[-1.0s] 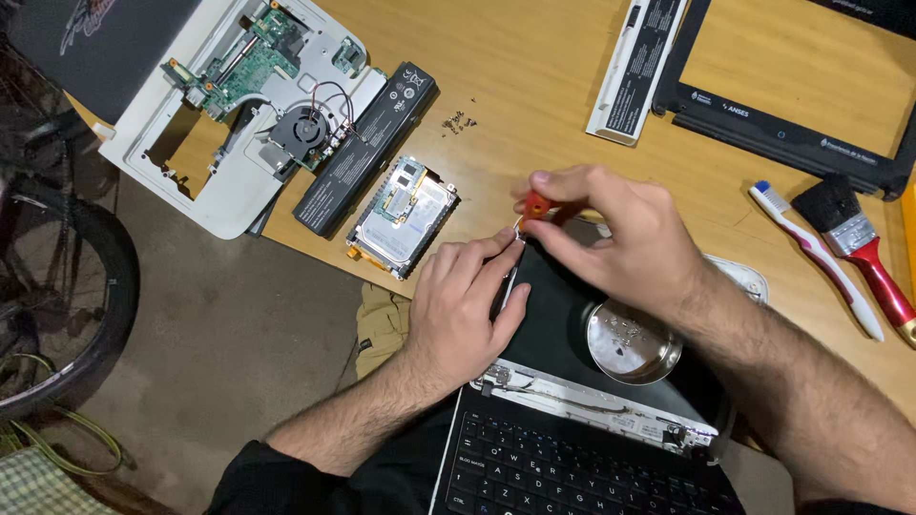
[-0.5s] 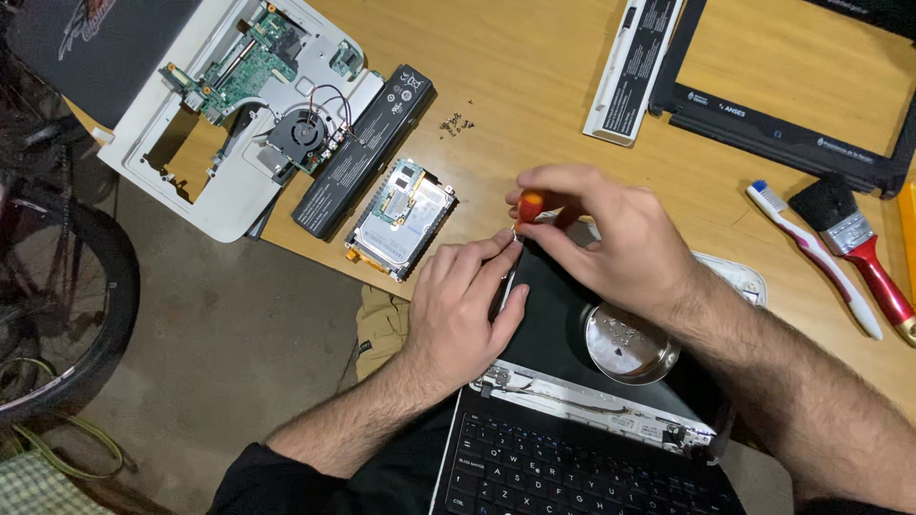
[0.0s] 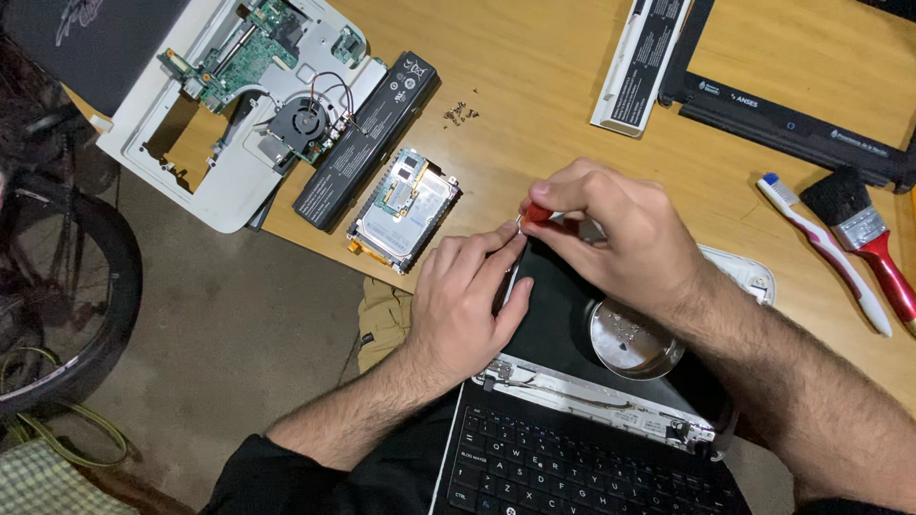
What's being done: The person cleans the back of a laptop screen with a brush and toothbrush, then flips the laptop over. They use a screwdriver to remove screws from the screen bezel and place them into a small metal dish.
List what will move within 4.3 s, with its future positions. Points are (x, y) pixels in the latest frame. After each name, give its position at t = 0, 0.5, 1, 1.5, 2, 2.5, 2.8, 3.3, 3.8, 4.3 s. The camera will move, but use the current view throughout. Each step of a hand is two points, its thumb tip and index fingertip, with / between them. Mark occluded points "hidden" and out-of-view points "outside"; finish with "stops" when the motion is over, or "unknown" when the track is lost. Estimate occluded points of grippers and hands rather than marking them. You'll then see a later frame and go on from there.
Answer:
red and orange screwdriver: (535, 213) (705, 189) (786, 269) (760, 260) (758, 266) (752, 268) (767, 259) (886, 303) (858, 285) (851, 282)
left hand: (526, 278)/(520, 237) (513, 269)/(538, 229) (671, 225)/(680, 222) (715, 230)/(740, 241) (712, 241)/(714, 253) (712, 243)/(704, 255) (715, 244)/(703, 252) (752, 284)/(757, 269) (752, 304)/(752, 284) (757, 300)/(758, 291)
right hand: (525, 227)/(547, 196) (680, 206)/(733, 124) (772, 270)/(830, 231) (737, 269)/(798, 231) (731, 275)/(792, 238) (730, 279)/(783, 234) (746, 265)/(799, 225) (875, 297)/outside (822, 294)/(907, 256) (817, 291)/(900, 256)

